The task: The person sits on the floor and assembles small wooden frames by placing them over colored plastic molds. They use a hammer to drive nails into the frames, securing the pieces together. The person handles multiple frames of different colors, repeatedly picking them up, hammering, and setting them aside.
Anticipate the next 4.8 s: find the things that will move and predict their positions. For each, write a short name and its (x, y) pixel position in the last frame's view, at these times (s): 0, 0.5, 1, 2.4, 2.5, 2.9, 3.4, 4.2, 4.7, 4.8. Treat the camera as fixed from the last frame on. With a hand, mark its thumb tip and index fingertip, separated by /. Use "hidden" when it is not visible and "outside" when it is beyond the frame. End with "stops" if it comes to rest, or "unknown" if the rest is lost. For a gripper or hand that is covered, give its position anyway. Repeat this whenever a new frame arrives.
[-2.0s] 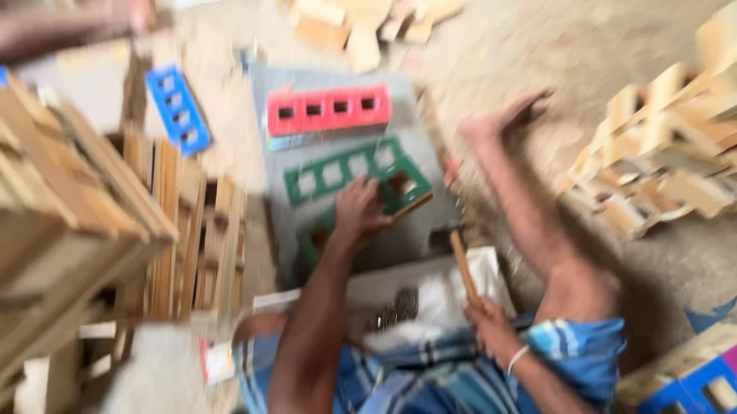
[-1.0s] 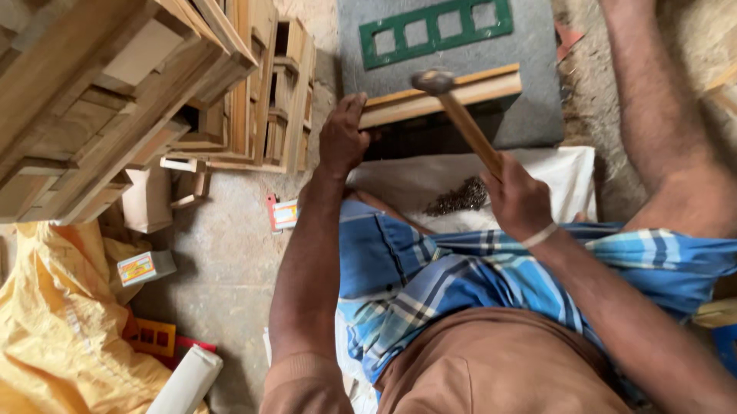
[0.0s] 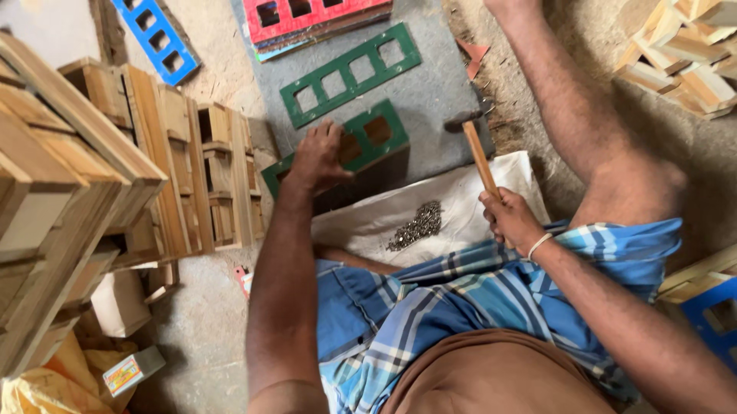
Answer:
hammer with wooden handle: (480, 161) (452, 171) (465, 165) (466, 172) (467, 172) (465, 166) (453, 160) (451, 135) (469, 183) (472, 190)
left hand: (352, 177)/(341, 128) (350, 177)/(343, 119) (417, 216)/(423, 205) (389, 159)/(378, 142) (391, 158)/(378, 144) (392, 157)/(376, 140) (395, 157)/(374, 135) (366, 166)/(363, 126) (320, 180)/(289, 137) (304, 195)/(284, 146)
right hand: (479, 191)/(482, 205) (455, 195)/(458, 213) (460, 193)/(467, 204) (471, 201)/(467, 210) (473, 202)/(469, 211) (475, 200)/(481, 213) (480, 207)/(492, 204) (471, 187)/(484, 177) (487, 221)/(490, 223) (492, 225)/(491, 232)

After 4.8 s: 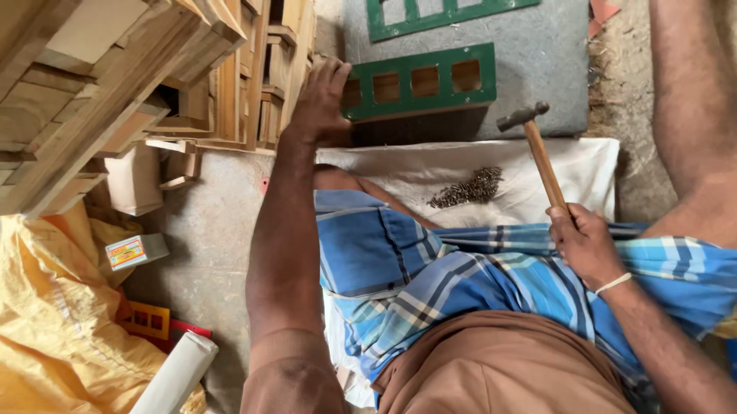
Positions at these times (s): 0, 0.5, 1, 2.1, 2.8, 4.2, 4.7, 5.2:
hammer with wooden handle: (544, 167) (546, 161) (543, 159) (475, 139) (500, 115) (564, 215) stops
wooden box with green four-hole plate: (412, 85) (471, 79) (471, 79) (472, 72) (474, 74) outside hidden hidden
left hand: (354, 122)/(351, 60) (479, 194)/(486, 179) (463, 177)/(471, 168) (429, 113)/(414, 90) (398, 105)/(369, 87) (433, 226)/(428, 179) (424, 226)/(425, 184) outside
right hand: (554, 209)/(547, 216) (543, 202)/(545, 214) (538, 198)/(540, 209) (499, 185)/(512, 175) (510, 168)/(523, 159) outside unknown

